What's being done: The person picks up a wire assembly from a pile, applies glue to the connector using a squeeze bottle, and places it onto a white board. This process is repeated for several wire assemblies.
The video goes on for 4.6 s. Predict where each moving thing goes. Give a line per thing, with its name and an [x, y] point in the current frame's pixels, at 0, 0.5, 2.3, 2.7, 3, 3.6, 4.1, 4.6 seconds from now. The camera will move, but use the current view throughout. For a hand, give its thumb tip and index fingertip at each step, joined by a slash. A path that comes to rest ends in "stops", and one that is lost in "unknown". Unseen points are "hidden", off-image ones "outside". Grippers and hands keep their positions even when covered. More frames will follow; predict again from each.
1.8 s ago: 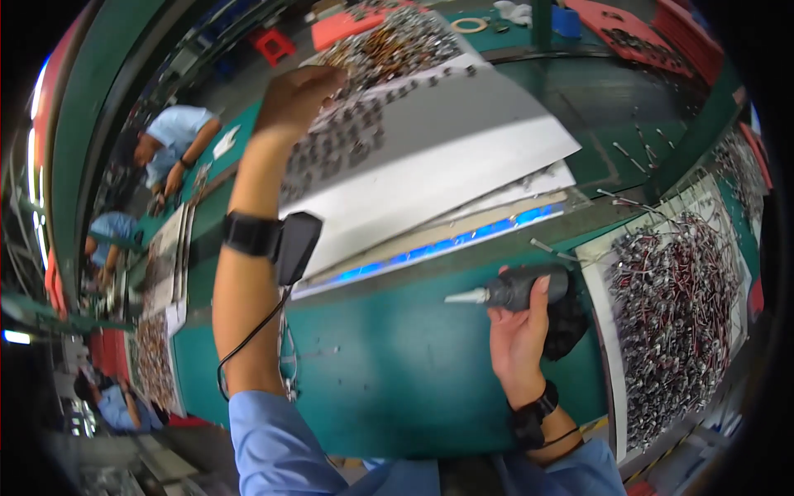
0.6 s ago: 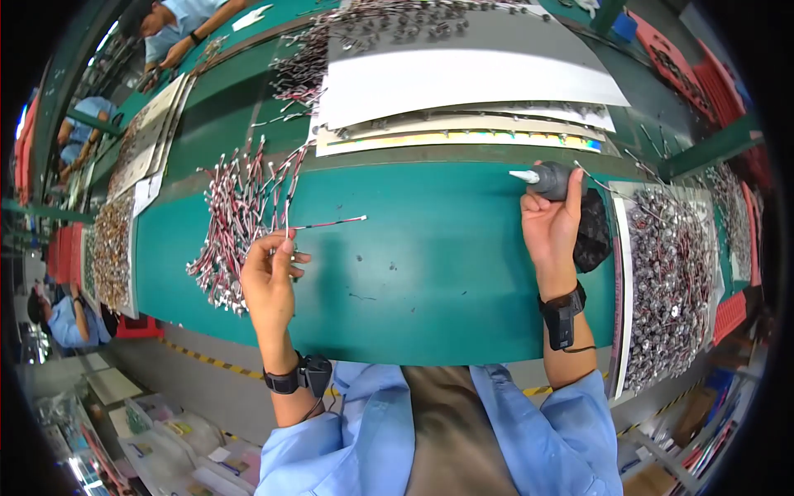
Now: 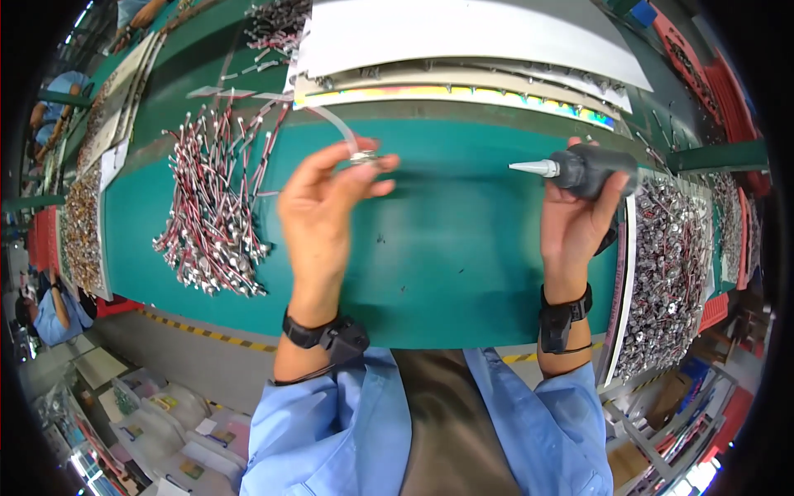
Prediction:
dark squeeze glue bottle: [586, 171] [576, 218] [564, 225] [564, 222] [564, 223] [568, 224] [572, 194] [594, 173]
red, white and black wire assembly: [325, 114] [398, 127] hidden [408, 129] [407, 128] [407, 128] [401, 121] outside
left hand: [364, 169]/[360, 142] [428, 208]/[430, 188] unknown
right hand: [622, 178]/[590, 147] [599, 255]/[604, 173] [561, 263]/[595, 182] [563, 254]/[594, 182] [562, 252]/[594, 183] [566, 253]/[598, 183] [582, 215]/[597, 162] [619, 175]/[594, 163]

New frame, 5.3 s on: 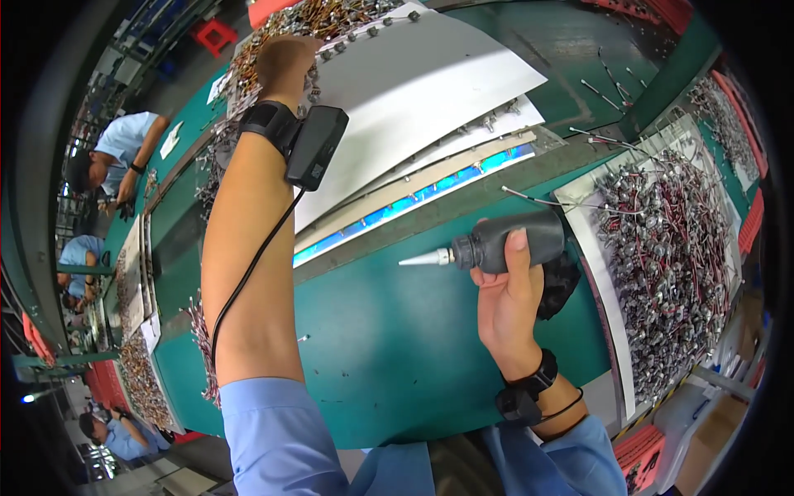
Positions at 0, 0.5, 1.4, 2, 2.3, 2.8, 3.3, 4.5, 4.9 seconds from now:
dark squeeze glue bottle: [502, 244] [507, 243] [480, 240] [476, 240] [480, 249] [477, 271] [432, 350] [421, 364] [419, 367]
red, white and black wire assembly: hidden hidden hidden hidden [234, 374] [268, 309] [312, 301] hidden [321, 302]
left hand: [320, 50]/[303, 50] [320, 48]/[306, 56] [263, 387]/[253, 384] [288, 391]/[278, 391] [258, 402]/[255, 397] [298, 348]/[292, 334] [353, 357]/[347, 347] unknown
right hand: [528, 232]/[497, 228] [534, 232]/[506, 223] [513, 225]/[490, 221] [505, 227]/[479, 220] [508, 233]/[479, 219] [507, 271]/[483, 232] [432, 387]/[448, 290] [410, 405]/[441, 307] [414, 410]/[421, 322]

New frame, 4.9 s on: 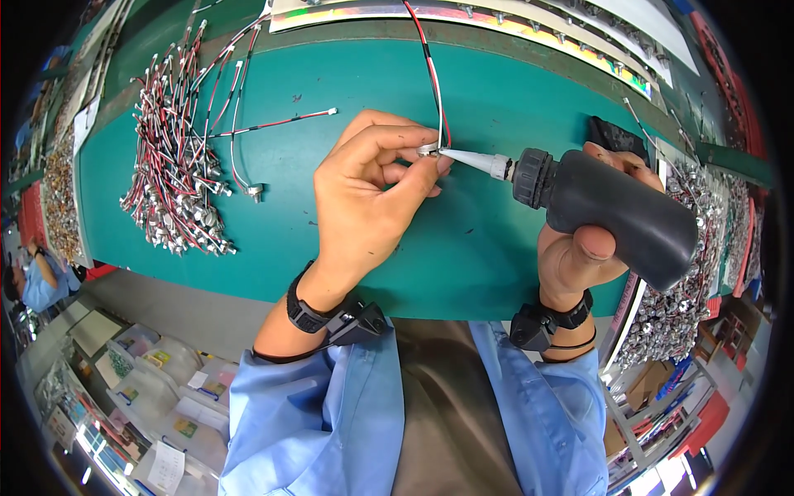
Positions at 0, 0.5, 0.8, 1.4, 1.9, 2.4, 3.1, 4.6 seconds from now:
dark squeeze glue bottle: [600, 206] [601, 205] [602, 202] [605, 201] [603, 187] [626, 137] [650, 147] [647, 144]
red, white and black wire assembly: [428, 57] [425, 57] [424, 57] [422, 55] [414, 57] [334, 51] hidden hidden
left hand: [436, 164]/[433, 139] [434, 162]/[431, 137] [433, 163]/[429, 138] [434, 163]/[430, 140] [427, 161]/[424, 140] [377, 137]/[367, 99] outside unknown
right hand: [583, 267]/[604, 152] [583, 266]/[599, 151] [585, 264]/[594, 147] [594, 258]/[599, 151] [602, 229]/[633, 142] [668, 156]/[637, 116] [677, 161]/[653, 129] [673, 155]/[647, 124]

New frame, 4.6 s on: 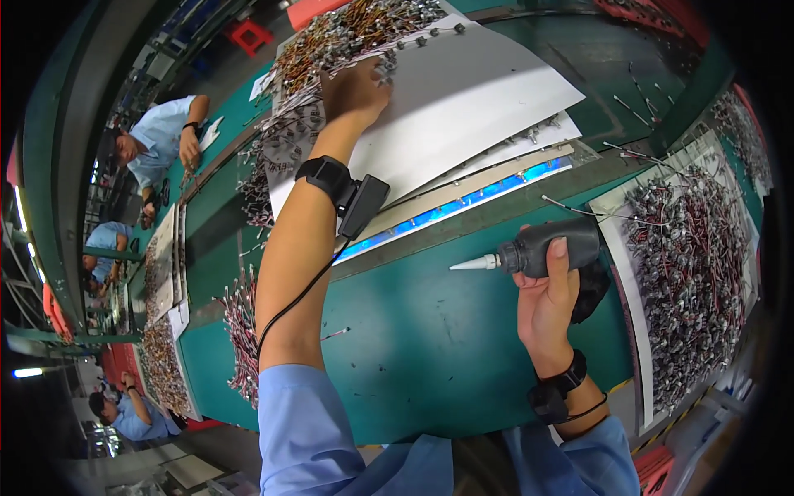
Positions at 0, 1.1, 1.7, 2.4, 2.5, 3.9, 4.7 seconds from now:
dark squeeze glue bottle: [541, 249] [512, 261] [517, 263] [484, 323] [481, 326] [469, 345] [464, 347]
red, white and black wire assembly: hidden [300, 321] [231, 345] [366, 285] [368, 284] [376, 281] [375, 281]
left hand: [386, 89]/[377, 64] [326, 373]/[315, 371] [238, 393]/[236, 373] [393, 341]/[388, 326] [395, 342]/[389, 327] [399, 344]/[395, 332] [399, 345]/[394, 331]
right hand: [567, 239]/[541, 226] [534, 245]/[510, 234] [545, 250]/[518, 236] [488, 347]/[497, 268] [482, 353]/[495, 272] [452, 381]/[496, 285] [452, 385]/[467, 306]

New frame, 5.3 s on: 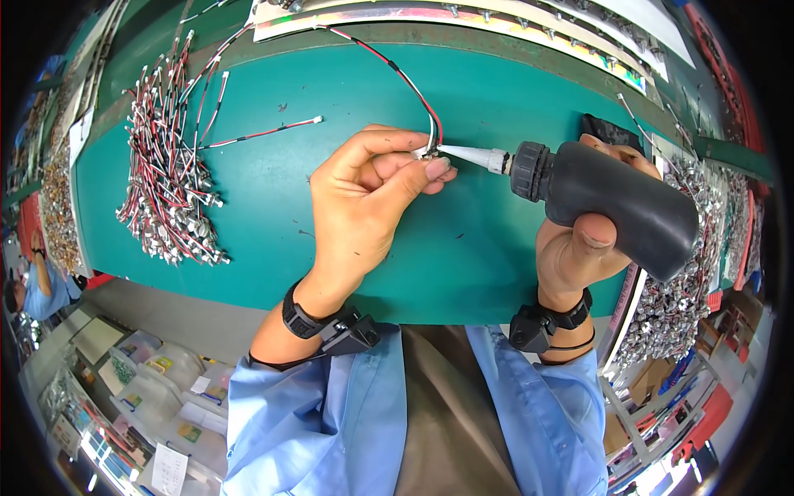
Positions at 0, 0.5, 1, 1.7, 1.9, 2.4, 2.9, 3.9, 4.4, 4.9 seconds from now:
dark squeeze glue bottle: [599, 196] [602, 194] [625, 144] [645, 145] [647, 145] [638, 142] [629, 138] [630, 147] [621, 175] [608, 191]
red, white and black wire assembly: hidden hidden hidden hidden hidden hidden hidden [148, 131] [377, 40] [407, 56]
right hand: [590, 245]/[622, 143] [594, 239]/[632, 144] [653, 150]/[642, 120] [664, 149]/[647, 128] [665, 149]/[647, 129] [669, 152]/[650, 129] [665, 145]/[644, 118] [670, 156]/[642, 115] [658, 207]/[641, 127] [621, 230]/[635, 136]

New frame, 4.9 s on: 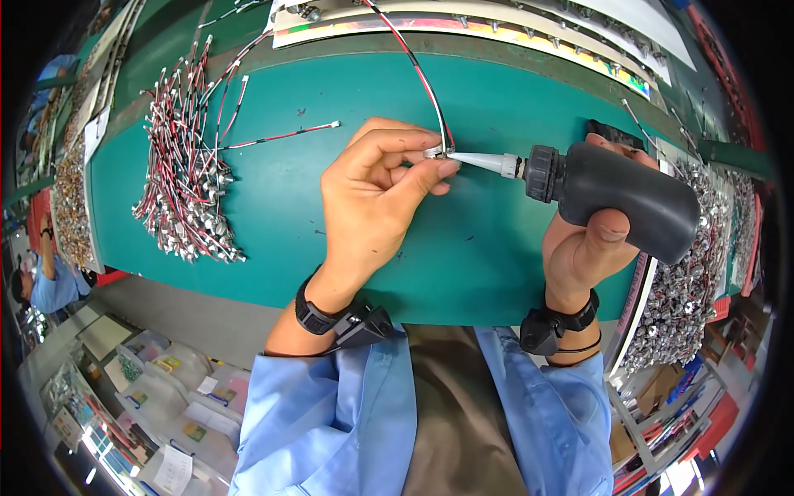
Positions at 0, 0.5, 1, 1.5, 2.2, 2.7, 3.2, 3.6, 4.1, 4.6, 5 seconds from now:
dark squeeze glue bottle: [607, 191] [605, 192] [606, 192] [606, 191] [607, 191] [606, 188] [627, 153] [648, 152] [655, 155] [649, 145] [622, 135]
red, white and black wire assembly: [417, 66] [420, 68] [420, 70] [417, 70] [415, 72] [411, 71] [312, 50] hidden hidden hidden hidden
left hand: [438, 165]/[432, 143] [437, 168]/[436, 145] [438, 169]/[437, 146] [436, 169]/[435, 147] [436, 170]/[433, 150] [434, 173]/[431, 152] [368, 135]/[350, 100] unknown
right hand: [618, 227]/[634, 138] [613, 227]/[632, 140] [613, 230]/[632, 143] [613, 230]/[635, 141] [615, 227]/[636, 144] [614, 223]/[633, 142] [640, 154]/[634, 127] [665, 155]/[649, 133] [673, 156]/[654, 135] [679, 155]/[658, 131] [655, 138]/[631, 120]

